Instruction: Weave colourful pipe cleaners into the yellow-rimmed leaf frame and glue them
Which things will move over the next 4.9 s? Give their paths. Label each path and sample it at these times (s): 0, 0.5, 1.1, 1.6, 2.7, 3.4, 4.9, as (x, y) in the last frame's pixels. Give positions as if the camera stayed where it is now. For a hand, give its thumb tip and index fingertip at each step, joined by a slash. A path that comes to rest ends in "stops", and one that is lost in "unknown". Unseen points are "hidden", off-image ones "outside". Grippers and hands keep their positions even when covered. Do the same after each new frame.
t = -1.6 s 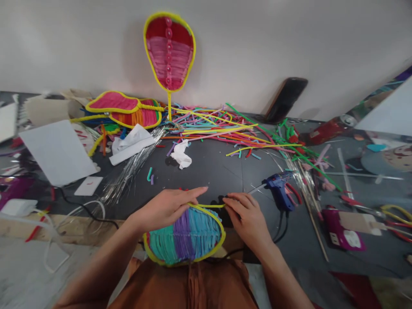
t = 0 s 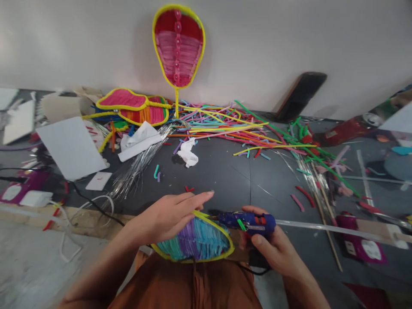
blue, purple and green woven leaf with yellow rim: (192, 239) (194, 238) (193, 238) (190, 246) (188, 247) (186, 244) (186, 237)
blue hot glue gun: (248, 222) (246, 222) (247, 224) (309, 188) (295, 192) stops
left hand: (193, 213)/(211, 194) (192, 213)/(212, 195) (193, 213)/(212, 195) (181, 223)/(198, 205) (186, 224)/(204, 209) (188, 218)/(206, 202) (190, 213)/(194, 176)
right hand: (252, 233)/(242, 208) (248, 232)/(240, 208) (249, 237)/(241, 210) (295, 193)/(314, 179) (214, 245)/(206, 232) (217, 233)/(207, 227) (219, 227)/(209, 221)

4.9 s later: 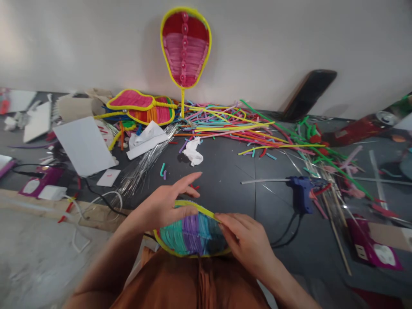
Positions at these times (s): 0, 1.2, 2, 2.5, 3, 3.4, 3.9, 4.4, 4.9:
blue, purple and green woven leaf with yellow rim: (192, 233) (193, 236) (194, 239) (190, 229) (185, 219) (193, 237) (192, 233) stops
blue hot glue gun: (301, 191) (301, 191) (301, 191) (301, 191) (301, 191) (303, 188) (325, 191) (297, 207) (258, 230)
left hand: (196, 209)/(199, 174) (201, 208)/(218, 187) (203, 215)/(222, 192) (202, 201)/(214, 178) (194, 188)/(197, 163) (207, 211)/(224, 188) (202, 208)/(222, 186) (205, 203)/(223, 185) (206, 202)/(222, 186)
right hand: (224, 224)/(214, 218) (226, 223)/(220, 219) (225, 221)/(219, 218) (249, 210)/(244, 200) (289, 198)/(292, 189) (294, 196)/(309, 187) (316, 200)/(331, 188) unknown

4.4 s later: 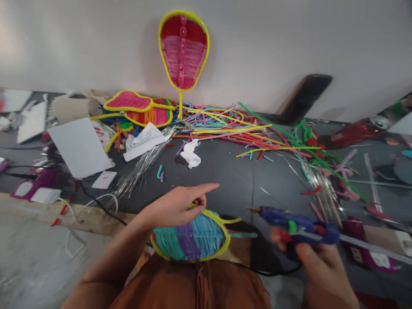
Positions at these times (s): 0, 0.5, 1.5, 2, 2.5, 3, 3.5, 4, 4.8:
blue, purple and green woven leaf with yellow rim: (190, 237) (189, 237) (190, 238) (190, 238) (189, 238) (186, 240) (187, 242) (188, 241) (185, 246)
blue hot glue gun: (290, 213) (254, 235) (250, 231) (251, 231) (297, 221) (289, 194) (287, 197) stops
left hand: (201, 207)/(220, 188) (202, 205)/(219, 189) (205, 211)/(220, 190) (205, 211)/(220, 190) (201, 212)/(217, 189) (194, 213)/(214, 191) (198, 216)/(219, 197) (201, 214)/(221, 198) (199, 215)/(217, 189)

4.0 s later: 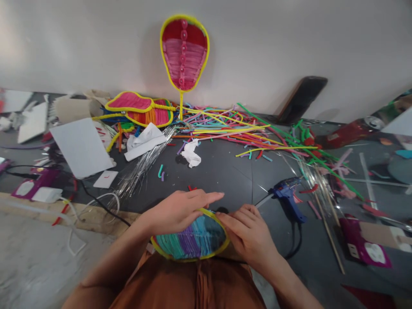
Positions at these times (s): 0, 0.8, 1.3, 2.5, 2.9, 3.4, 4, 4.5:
blue, purple and green woven leaf with yellow rim: (190, 237) (187, 242) (187, 252) (207, 171) (185, 196) (185, 205) (184, 217) (217, 215)
left hand: (202, 211)/(222, 196) (200, 212)/(217, 187) (201, 218)/(219, 195) (203, 224)/(208, 202) (198, 220)/(210, 215) (196, 234)/(201, 226) (193, 243)/(200, 234) (205, 257)/(215, 241)
right hand: (227, 222)/(216, 217) (222, 229)/(212, 224) (214, 232)/(212, 227) (245, 197)/(241, 188) (207, 217)/(203, 209) (206, 236)/(202, 226) (226, 235)/(227, 214) (223, 238)/(225, 223)

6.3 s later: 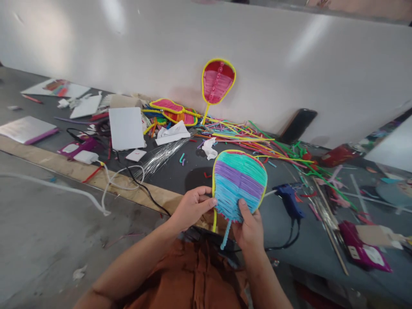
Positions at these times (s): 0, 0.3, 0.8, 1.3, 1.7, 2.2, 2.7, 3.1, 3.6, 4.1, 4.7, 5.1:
blue, purple and green woven leaf with yellow rim: (239, 183) (241, 181) (226, 178) (212, 188) (215, 190) (215, 190) (215, 190) (215, 190) (212, 193) (223, 179) (236, 168) (232, 173)
left hand: (221, 200)/(219, 198) (221, 197)/(224, 194) (218, 202)/(218, 196) (218, 211)/(213, 208) (219, 214)/(220, 210) (222, 217)/(222, 208) (221, 213)/(221, 209) (223, 215)/(221, 210) (222, 221)/(221, 217) (224, 225)/(223, 205) (221, 198)/(224, 198) (217, 190)/(220, 189)
right hand: (241, 198)/(241, 193) (243, 196)/(242, 190) (235, 191)/(228, 190) (239, 191)/(240, 180) (229, 228)/(226, 227) (228, 225)/(226, 228) (234, 223)/(230, 220) (239, 218)/(238, 220) (239, 219)/(244, 214) (239, 214)/(246, 210) (224, 201)/(232, 199) (218, 206)/(223, 196)

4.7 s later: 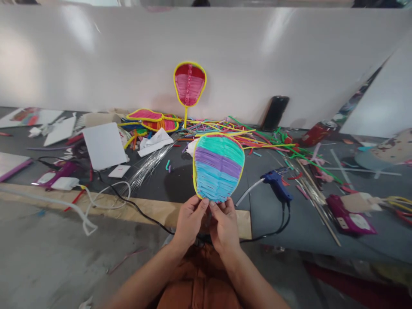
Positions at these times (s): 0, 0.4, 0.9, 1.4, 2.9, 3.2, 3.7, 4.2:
blue, purple and green woven leaf with yellow rim: (218, 167) (215, 172) (211, 205) (218, 242) (223, 213) (223, 215) (221, 216) (225, 210)
left hand: (208, 199)/(213, 198) (202, 192)/(206, 191) (183, 203)/(190, 202) (206, 209)/(205, 212) (211, 190)/(213, 185) (209, 198)/(214, 186) (210, 191)/(213, 186) (214, 184)/(211, 189)
right hand: (211, 201)/(220, 198) (206, 208)/(211, 197) (257, 208)/(249, 206) (218, 206)/(211, 193) (222, 184)/(212, 179) (221, 185)/(214, 181) (222, 192)/(214, 185) (235, 185)/(229, 174)

